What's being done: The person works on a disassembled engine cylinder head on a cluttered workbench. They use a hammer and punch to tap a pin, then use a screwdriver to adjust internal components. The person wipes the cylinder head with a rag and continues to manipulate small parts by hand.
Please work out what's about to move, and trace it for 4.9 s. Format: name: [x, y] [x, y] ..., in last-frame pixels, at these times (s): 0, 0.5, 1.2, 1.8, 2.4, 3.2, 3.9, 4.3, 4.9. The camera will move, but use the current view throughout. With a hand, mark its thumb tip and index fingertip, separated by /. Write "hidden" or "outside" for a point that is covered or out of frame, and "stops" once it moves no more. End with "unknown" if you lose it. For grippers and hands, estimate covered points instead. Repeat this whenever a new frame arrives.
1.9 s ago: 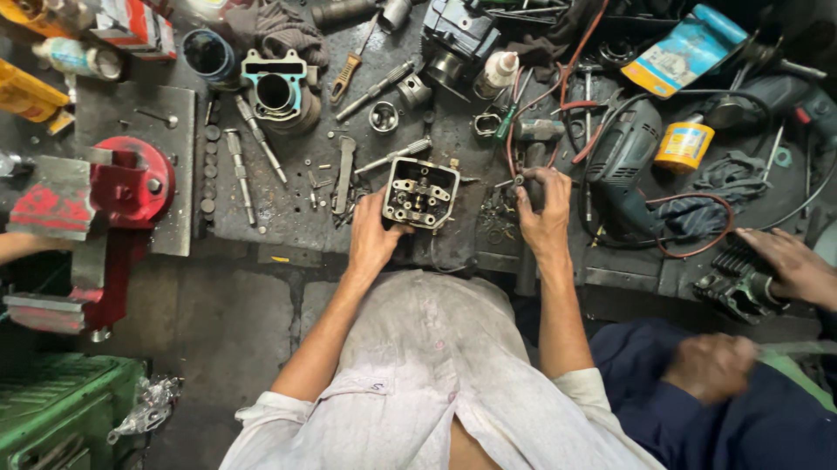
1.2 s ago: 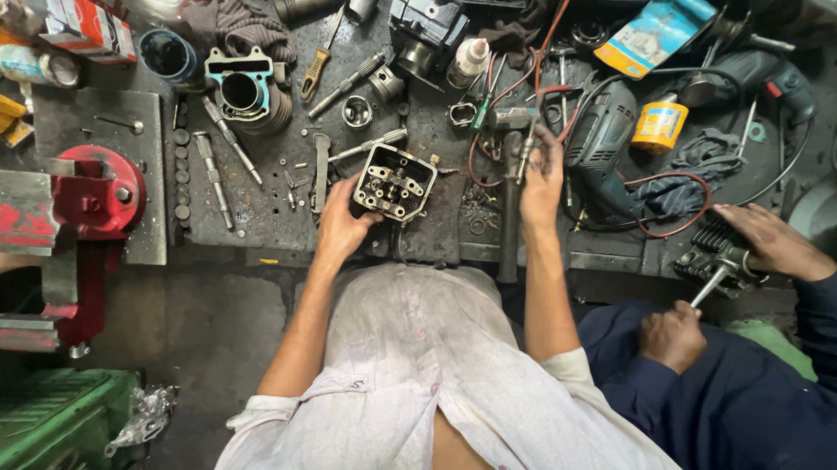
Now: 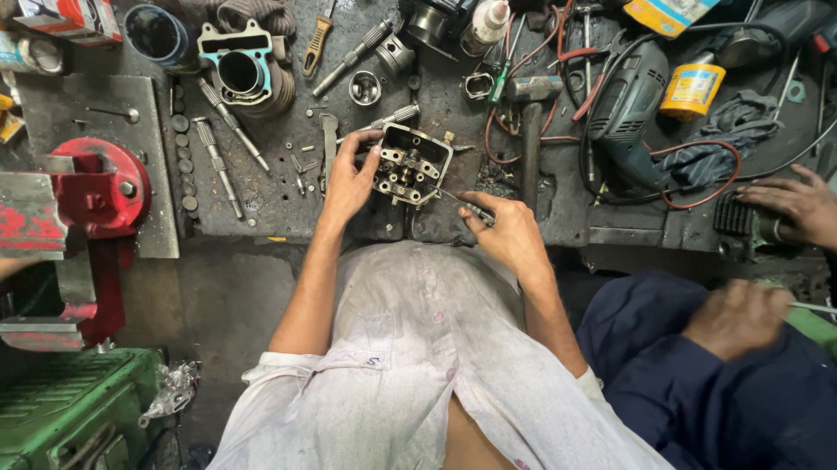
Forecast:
engine cylinder head: [412, 166] [415, 167] [424, 165] [427, 172] [424, 172] [428, 170] [425, 176] [430, 175] [432, 170]
T-handle tap wrench: [471, 208] [452, 212] [454, 213] [455, 216] [455, 218] hidden hidden hidden hidden
left hand: [378, 149]/[378, 135] [398, 132]/[391, 115] [424, 131]/[421, 117] [434, 135]/[434, 119] [434, 136]/[431, 127] [436, 134]/[430, 117] [435, 138]/[429, 119] [446, 144]/[448, 116] [441, 142]/[442, 102]
right hand: [460, 212]/[461, 192] [455, 215]/[440, 189] [457, 191]/[456, 171] [425, 264]/[417, 238] [477, 195]/[484, 180] [425, 267]/[416, 243] [438, 214]/[446, 203] [443, 208]/[471, 181] [436, 254]/[415, 234]

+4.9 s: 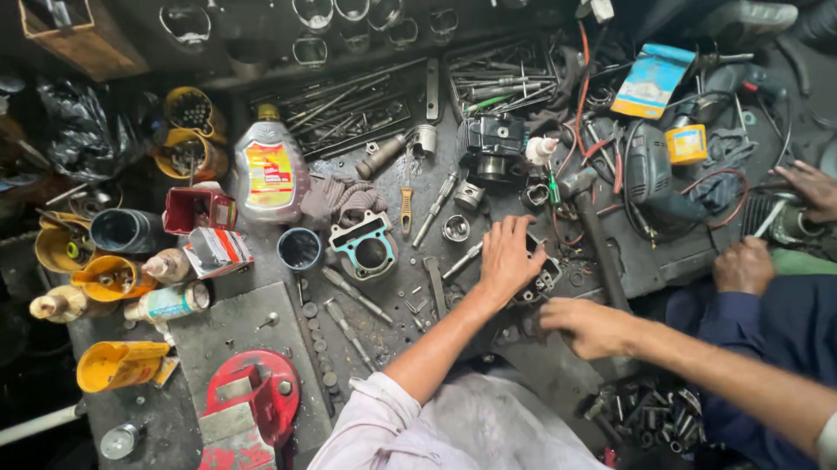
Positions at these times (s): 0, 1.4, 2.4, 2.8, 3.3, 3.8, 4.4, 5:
left hand: [541, 248]/[530, 219] [540, 250]/[523, 223] [544, 248]/[530, 231] [544, 248]/[537, 239] [543, 248]/[536, 239] [541, 247]/[533, 231] [543, 246]/[531, 226] [546, 249]/[537, 217]
right hand: [572, 341]/[543, 331] [585, 287]/[582, 275] [567, 356]/[534, 334] [552, 309]/[541, 291] [567, 313]/[567, 298] [568, 350]/[547, 346] [572, 292]/[581, 278] [546, 342]/[516, 337]

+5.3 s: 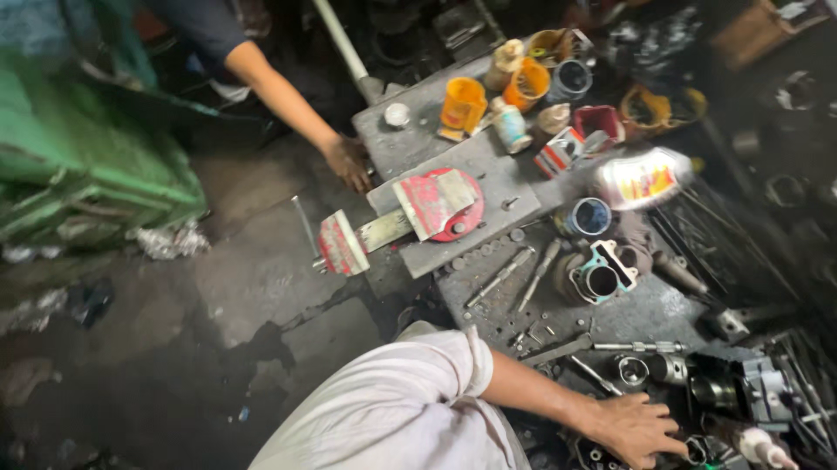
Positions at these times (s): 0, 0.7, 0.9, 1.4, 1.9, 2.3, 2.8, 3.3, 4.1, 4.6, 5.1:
engine cylinder head: [602, 453] hidden hidden hidden outside [608, 462] [611, 466] [619, 463] [618, 462] [620, 464] [629, 460]
left hand: outside/[700, 460] [667, 463]/[677, 456] [661, 469]/[697, 465] outside/[693, 459] [646, 467]/[662, 450] [646, 460]/[662, 447] [649, 461]/[660, 450] [655, 461]/[663, 450] [652, 456]/[660, 454] [656, 457]/[664, 457] outside/[671, 461]
right hand: [555, 428]/[555, 397] [582, 406]/[593, 380] [594, 421]/[607, 396] [612, 400]/[634, 389] outside outside outside outside outside outside outside

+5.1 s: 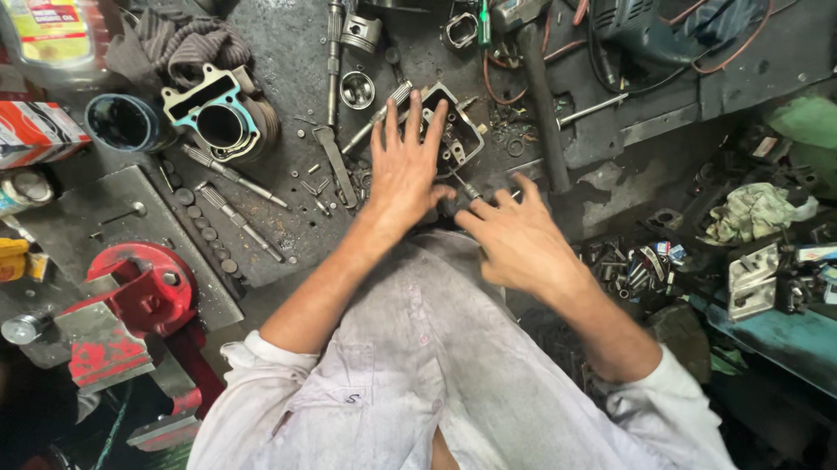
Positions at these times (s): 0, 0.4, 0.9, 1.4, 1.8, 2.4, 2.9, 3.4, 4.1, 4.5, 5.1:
engine cylinder head: [447, 131] [449, 133] [449, 132] [451, 132] [453, 127] [464, 186] [422, 171] [425, 171] [425, 170] [422, 173] [418, 173]
T-handle tap wrench: [471, 192] [467, 192] [614, 177] [595, 123] [589, 117] stops
small engine valve: hidden hidden hidden hidden hidden hidden hidden hidden [488, 140] [444, 178] [436, 183]
left hand: [452, 191]/[441, 100] [448, 183]/[446, 103] [453, 184]/[449, 102] [463, 180]/[450, 96] [467, 170]/[450, 88] [435, 196]/[425, 137] [358, 178]/[355, 159] [397, 206]/[376, 191] [414, 204]/[397, 184] [416, 201]/[406, 182] [417, 199]/[408, 183]
right hand: [485, 247]/[467, 221] [447, 220]/[453, 219] [643, 207]/[629, 231] [574, 151]/[578, 153] [550, 157]/[557, 144] [527, 153]/[481, 136] [511, 64]/[530, 49] [505, 78]/[528, 59] [488, 144]/[508, 112] [445, 171]/[460, 156] [440, 190]/[446, 182]

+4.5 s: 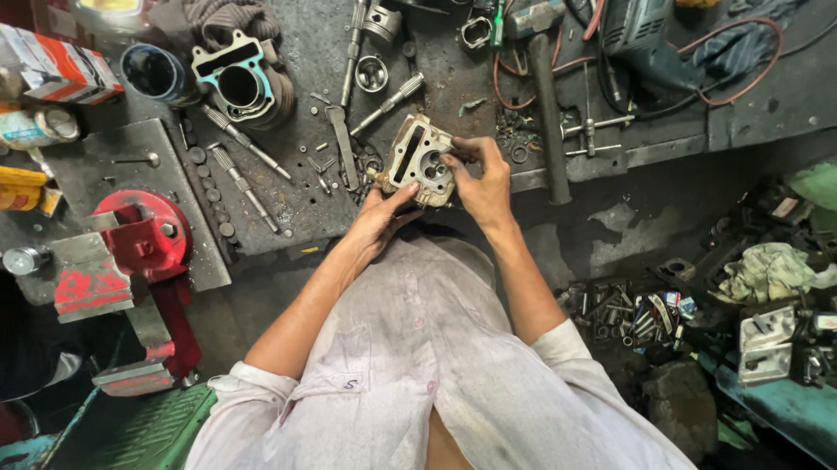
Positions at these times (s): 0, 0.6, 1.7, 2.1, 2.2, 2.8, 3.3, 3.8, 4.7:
right hand: [445, 158]/[460, 145] [437, 176]/[443, 167] [436, 191]/[435, 166] [434, 200]/[433, 170] [435, 200]/[434, 169] [434, 196]/[432, 167] [434, 196]/[433, 165] [433, 183]/[433, 169] [433, 181]/[441, 162]

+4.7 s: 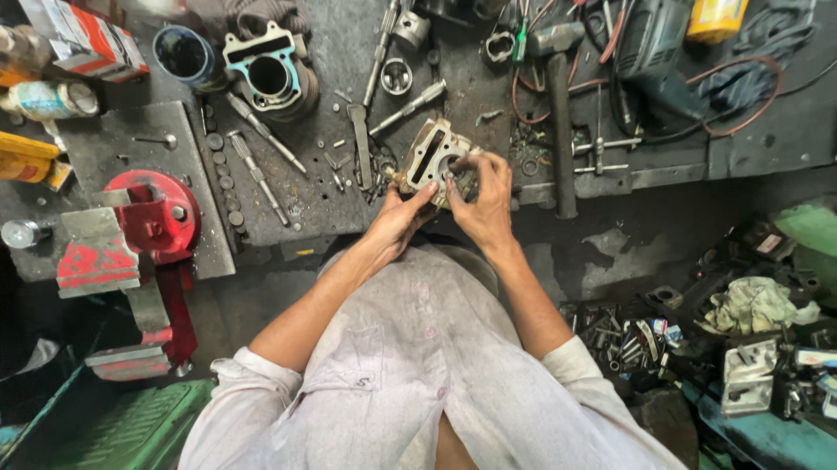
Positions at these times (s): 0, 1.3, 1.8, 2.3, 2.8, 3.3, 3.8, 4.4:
right hand: [450, 184]/[460, 165] [458, 157]/[472, 156] [449, 162]/[466, 165] [445, 182]/[455, 173] stops

